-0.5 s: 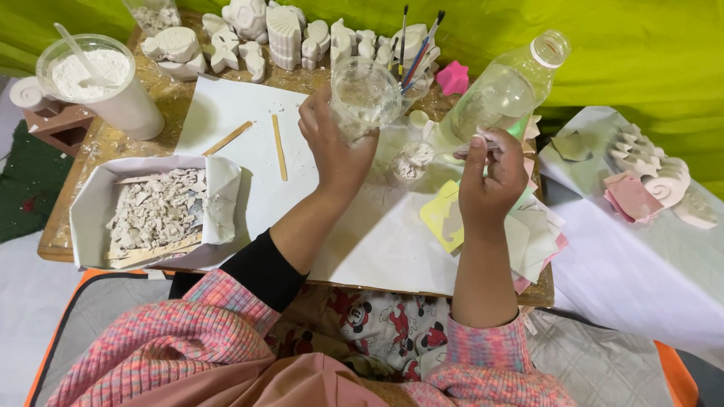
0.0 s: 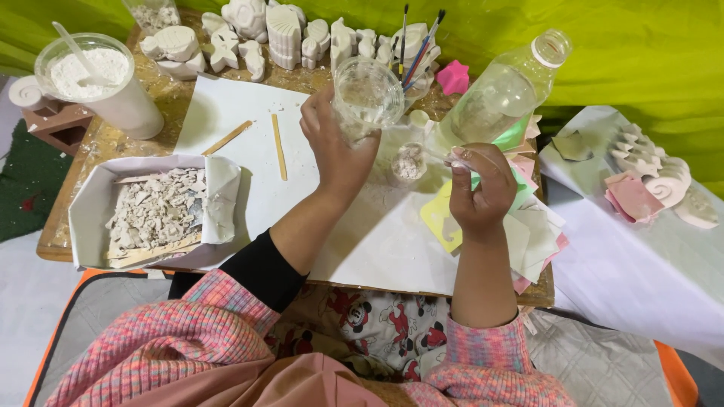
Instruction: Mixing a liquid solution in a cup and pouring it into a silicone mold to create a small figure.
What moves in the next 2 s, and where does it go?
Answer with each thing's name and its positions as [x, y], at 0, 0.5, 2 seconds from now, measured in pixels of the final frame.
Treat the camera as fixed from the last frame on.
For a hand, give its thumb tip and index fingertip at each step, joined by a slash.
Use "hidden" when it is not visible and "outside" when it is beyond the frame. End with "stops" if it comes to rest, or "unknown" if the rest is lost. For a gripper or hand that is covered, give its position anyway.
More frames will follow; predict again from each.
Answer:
clear plastic spoon: [437, 157] [433, 163] [381, 105]
left hand: [370, 127]/[336, 88] [373, 130]/[337, 87] [365, 139]/[316, 92]
right hand: [459, 162]/[458, 158] [457, 170]/[449, 162] [425, 143]/[437, 123]

